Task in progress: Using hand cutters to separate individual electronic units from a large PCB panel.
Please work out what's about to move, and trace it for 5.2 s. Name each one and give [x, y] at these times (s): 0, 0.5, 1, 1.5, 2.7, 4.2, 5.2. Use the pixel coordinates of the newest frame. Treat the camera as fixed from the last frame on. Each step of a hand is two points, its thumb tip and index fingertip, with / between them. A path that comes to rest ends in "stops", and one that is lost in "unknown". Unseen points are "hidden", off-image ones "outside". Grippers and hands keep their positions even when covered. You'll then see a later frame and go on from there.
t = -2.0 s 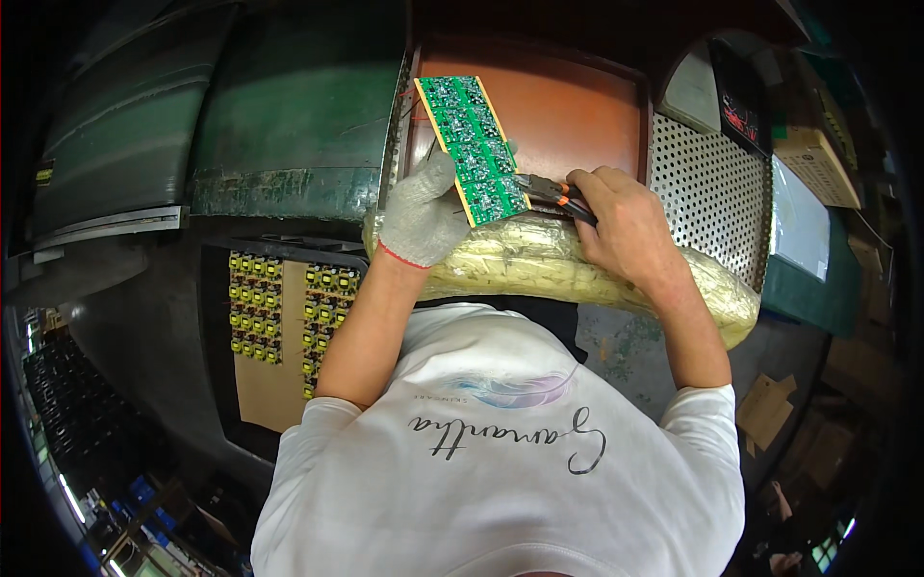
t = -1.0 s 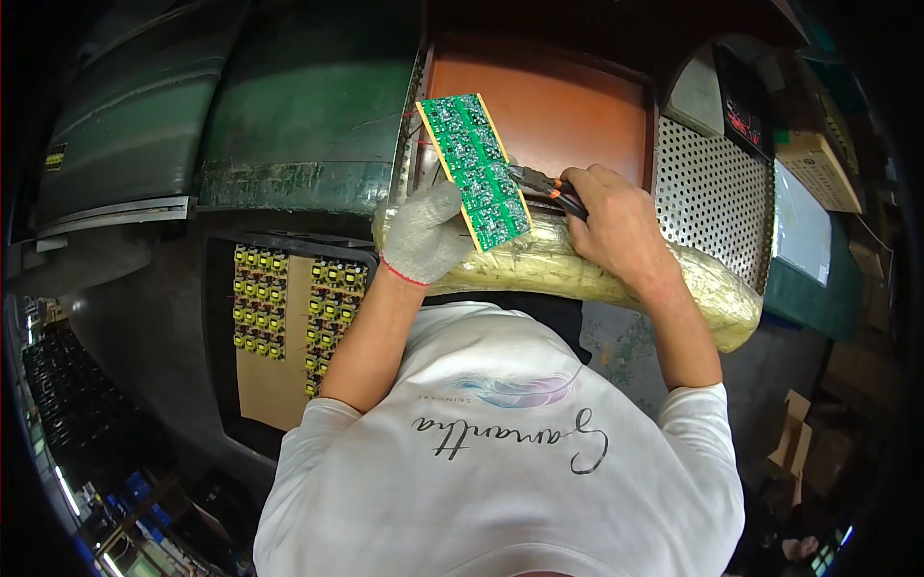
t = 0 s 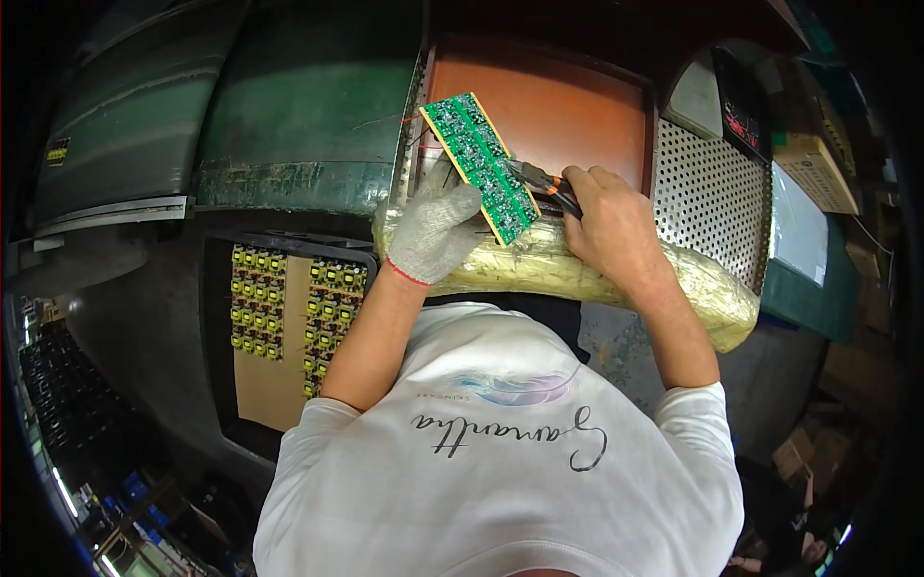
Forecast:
black and orange hand cutters: [550, 185] [551, 182] [545, 162] [547, 161] [545, 167] [538, 140] [616, 111]
green circuit board panel with yellow components: [479, 167] [480, 171] [482, 172] [483, 173] [489, 175] [491, 179] [259, 253]
left hand: [477, 185]/[480, 139] [473, 185]/[481, 141] [473, 184]/[489, 140] [474, 192]/[492, 145] [491, 199]/[502, 144] [495, 204]/[503, 143] [268, 256]/[277, 208]
right hand: [576, 211]/[572, 182] [576, 204]/[570, 172] [568, 183]/[562, 153] [572, 182]/[566, 155] [567, 189]/[563, 164] [562, 162]/[557, 140] [604, 107]/[609, 89]

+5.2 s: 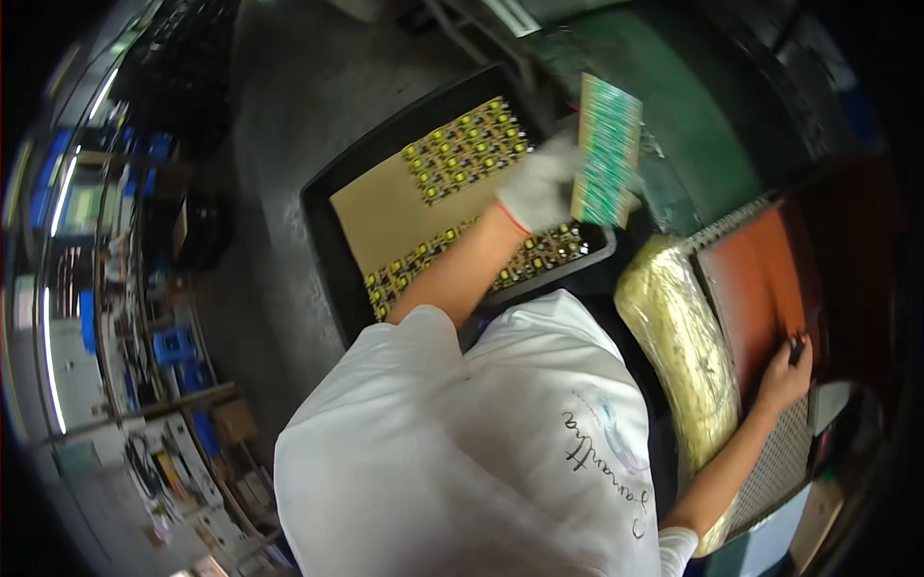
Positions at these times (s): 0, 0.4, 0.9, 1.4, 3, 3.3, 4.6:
black and orange hand cutters: [795, 349] [800, 330] [800, 330] [807, 328] [790, 360] [793, 328] [806, 336]
green circuit board panel with yellow components: [606, 151] [384, 184] [394, 185] [394, 188] [418, 199] stops
green circuit board panel with yellow components: outside outside outside outside outside outside [832, 273]
left hand: [598, 159]/[629, 141] [398, 180]/[389, 179] [406, 183]/[386, 179] [412, 217]/[381, 186] outside outside [747, 169]/[764, 198]
right hand: [794, 338]/[806, 333] [793, 326]/[804, 323] [792, 326]/[802, 324] [797, 325]/[807, 325] [789, 350]/[790, 348] [790, 321]/[793, 319] [794, 335]/[800, 331]

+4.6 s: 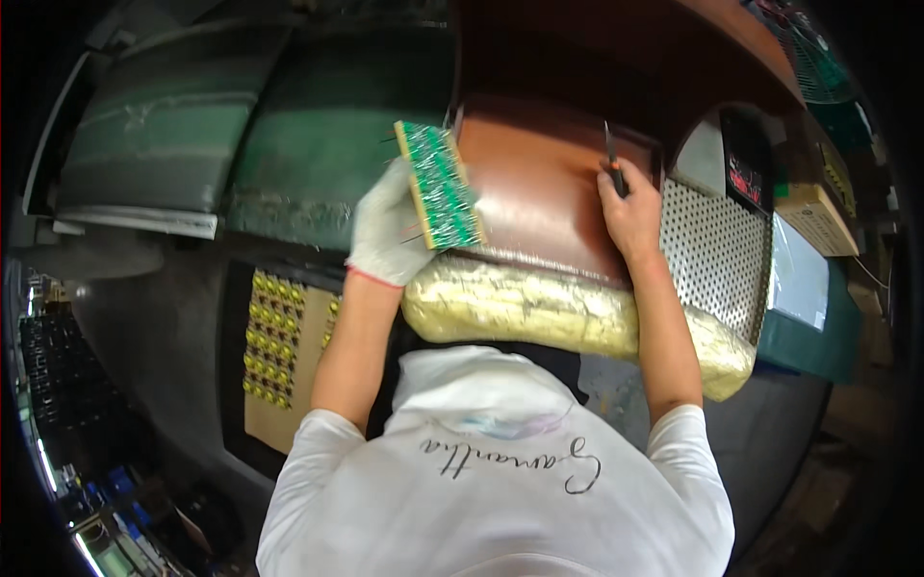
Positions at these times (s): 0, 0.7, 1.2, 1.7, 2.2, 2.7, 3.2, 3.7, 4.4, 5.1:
black and orange hand cutters: [614, 163] [579, 272] [566, 278] [565, 274] [563, 269] [561, 265] [560, 265] [555, 246] stops
green circuit board panel with yellow components: [439, 185] [486, 240] [484, 240] [481, 236] [480, 239] [478, 239] [477, 240] [482, 241] stops
left hand: [391, 155]/[437, 145] [443, 211]/[492, 198] [446, 211]/[494, 201] [451, 212]/[490, 202] [448, 213]/[487, 201] [443, 213]/[485, 202] [440, 215]/[485, 202] [438, 217]/[490, 202] [449, 220]/[491, 203] [457, 222]/[494, 207]
right hand: [602, 177]/[606, 166] [592, 283]/[595, 265] [586, 296]/[587, 274] [583, 294]/[584, 272] [582, 288]/[578, 260] [584, 280]/[577, 253] [586, 279]/[578, 257] [577, 264]/[574, 236] stops

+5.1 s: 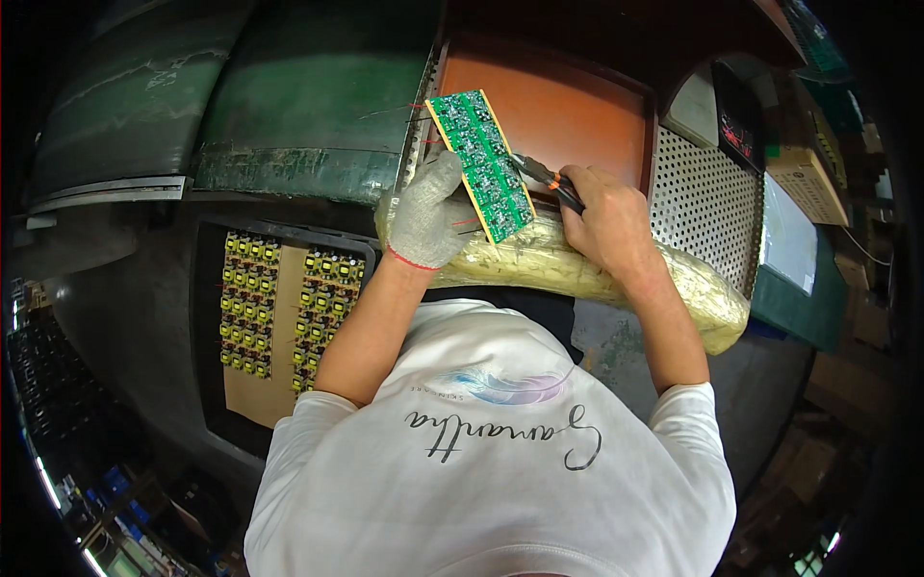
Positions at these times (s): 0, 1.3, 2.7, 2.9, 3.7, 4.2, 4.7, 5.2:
black and orange hand cutters: [553, 182] [541, 160] [541, 136] [544, 133] [577, 117] stops
green circuit board panel with yellow components: [481, 164] [482, 179] [489, 186] [491, 187] [218, 354] [245, 378] stops
left hand: [448, 146]/[486, 135] [444, 159]/[490, 143] [468, 173]/[495, 145] [468, 173]/[500, 144] [211, 344]/[211, 335] [244, 362]/[242, 375] [242, 366]/[242, 381] [248, 369]/[247, 381]
right hand: [571, 205]/[567, 174] [562, 177]/[560, 152] [560, 158]/[559, 135] [563, 152]/[561, 130] [571, 122]/[575, 106] stops

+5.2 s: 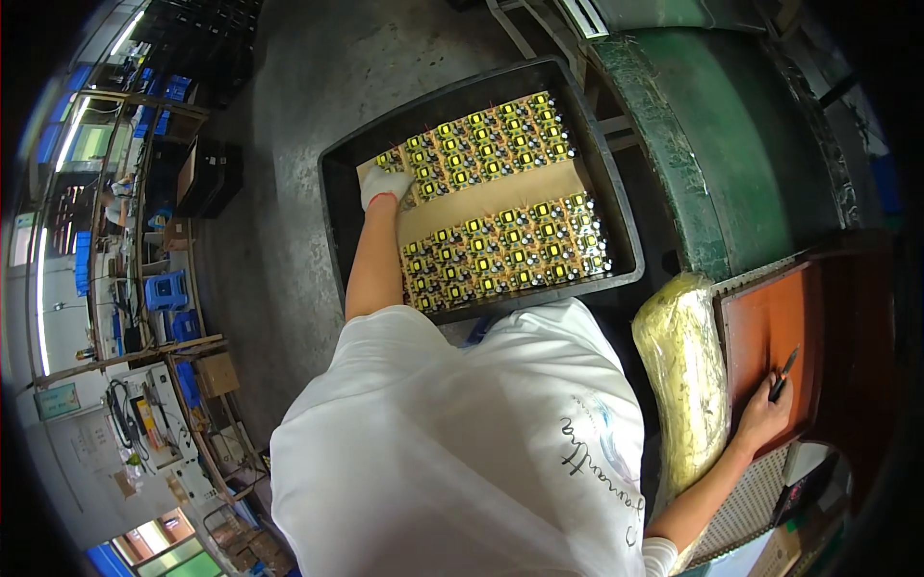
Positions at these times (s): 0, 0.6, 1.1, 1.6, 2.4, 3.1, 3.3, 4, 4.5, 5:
black and orange hand cutters: [783, 376] [781, 375] [781, 375] [798, 400] [796, 387] [819, 443] [819, 454] stops
left hand: [402, 170]/[386, 173] [408, 170]/[393, 169] [397, 159]/[390, 161] [402, 113]/[379, 114] [806, 354]/[818, 336] [805, 322]/[811, 300] [749, 401]/[774, 375] [741, 367]/[762, 324] [740, 445]/[771, 420] [748, 464]/[766, 451]
right hand: [775, 375]/[785, 373] [775, 375]/[784, 373] [775, 374]/[784, 372] [788, 389]/[788, 382] [786, 382]/[785, 370] [812, 434]/[815, 410] [819, 448]/[825, 425] [819, 454]/[825, 432] [818, 456]/[823, 437] [823, 450]/[828, 434]

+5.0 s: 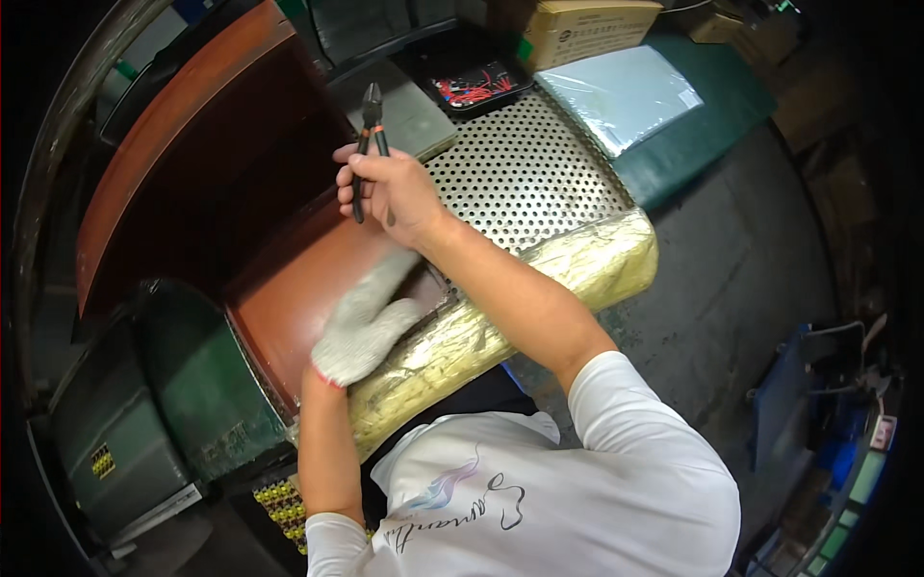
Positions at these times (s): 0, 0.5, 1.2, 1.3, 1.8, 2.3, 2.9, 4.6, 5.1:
black and orange hand cutters: [371, 137] [351, 169] [373, 203] [365, 197] [374, 201] [365, 199] [354, 209] [383, 338] [382, 333]
green circuit board panel with yellow components: [102, 462] [102, 462] [102, 462] [102, 462] [102, 462] [113, 417] [149, 372] [328, 317] [326, 321]
left hand: [409, 301]/[401, 255] [225, 361]/[212, 338] [173, 441]/[155, 448] [157, 455]/[144, 466] [123, 446]/[122, 468] [112, 408]/[95, 430] [124, 402]/[128, 386] [278, 375]/[282, 340] [284, 380]/[283, 344]
right hand: [352, 159]/[339, 158] [334, 188]/[326, 188] [359, 202]/[347, 205] [359, 203]/[348, 206] [367, 202]/[360, 207] [362, 208]/[361, 211] [350, 217]/[345, 220] [409, 333]/[400, 322] [409, 329]/[387, 316]

